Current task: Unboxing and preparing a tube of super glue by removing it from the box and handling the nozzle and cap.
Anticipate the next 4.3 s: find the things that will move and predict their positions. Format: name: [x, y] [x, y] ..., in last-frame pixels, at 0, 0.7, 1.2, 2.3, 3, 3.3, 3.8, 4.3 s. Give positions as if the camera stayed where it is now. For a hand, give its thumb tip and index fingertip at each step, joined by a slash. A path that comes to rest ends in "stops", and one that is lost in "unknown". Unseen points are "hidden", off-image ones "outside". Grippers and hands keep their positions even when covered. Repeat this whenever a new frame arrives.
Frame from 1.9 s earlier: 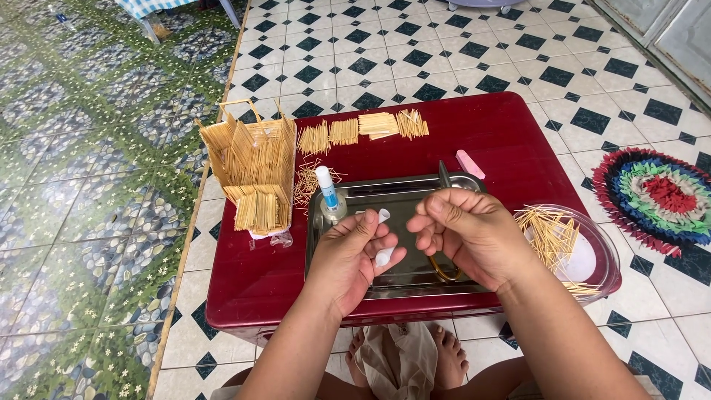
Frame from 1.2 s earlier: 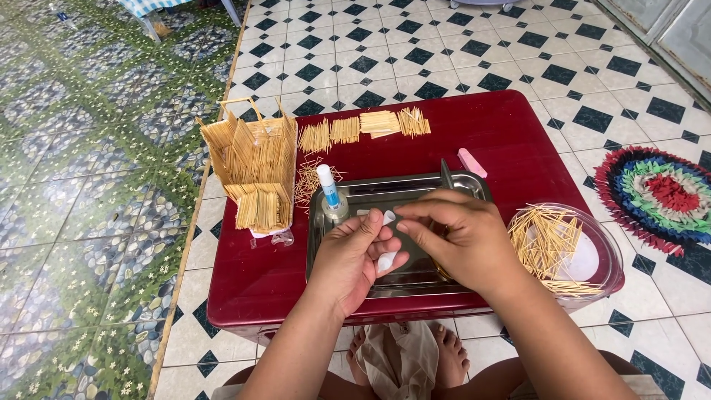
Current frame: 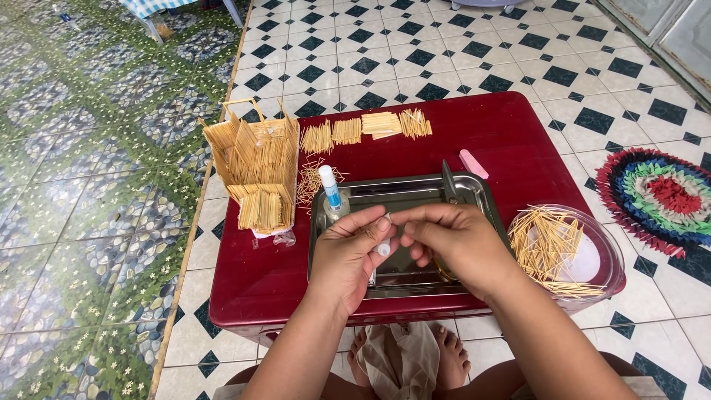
thin white applicator tip: [388, 218] [386, 219] [391, 220] [378, 209] [376, 209] [376, 209] [376, 209] [369, 204]
left hand: [383, 222]/[380, 212] [374, 205]/[383, 227] [388, 222]/[392, 217] [371, 212]/[377, 206] [368, 210]/[377, 212] [367, 209]/[375, 212] [366, 209]/[374, 211] [362, 206]/[368, 205]
right hand: [412, 229]/[396, 220] [410, 235]/[389, 219] [402, 232]/[389, 217] [416, 213]/[423, 221] [430, 199]/[423, 229] [415, 214]/[421, 226] [392, 260]/[388, 231] [388, 256]/[386, 228]

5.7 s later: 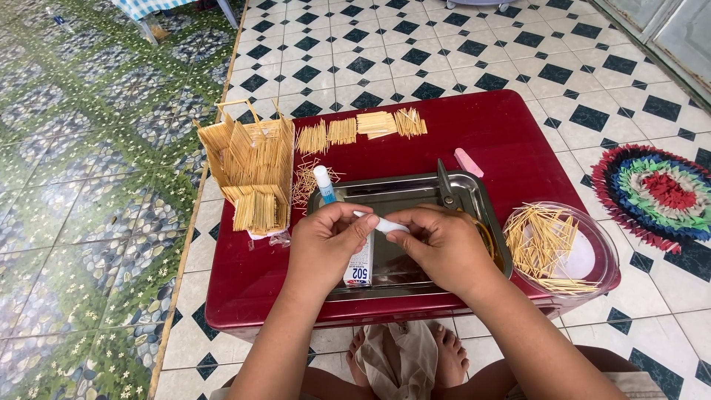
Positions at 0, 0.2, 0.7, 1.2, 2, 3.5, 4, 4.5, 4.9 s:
white conical glue nozzle cap: [388, 224] [387, 224] [387, 223] [386, 222] [384, 220] [469, 204] [452, 204] stops
right hand: [395, 239]/[389, 222] [395, 237]/[388, 219] [396, 235]/[389, 219] [395, 234]/[388, 218] [394, 236]/[391, 217] [459, 227]/[472, 228] [453, 237]/[468, 236] [463, 237]/[469, 210] [461, 235]/[455, 207]

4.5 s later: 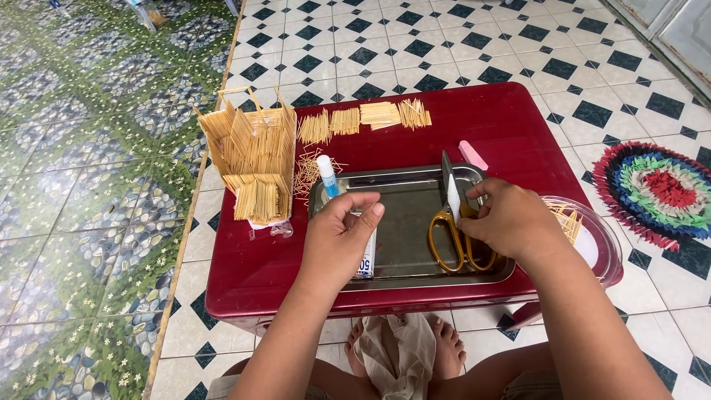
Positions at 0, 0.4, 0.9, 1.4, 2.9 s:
white 502 super glue box: [367, 253] [367, 253] [367, 253] [367, 253] [545, 145]
left hand: [379, 209]/[376, 200] [379, 210]/[378, 202] [378, 211]/[376, 202] [371, 213]/[368, 201] [388, 222]/[370, 183]
right hand: [466, 230]/[472, 203] [464, 228]/[459, 199] [461, 226]/[458, 207] [471, 232]/[470, 195] [553, 150]/[568, 146]

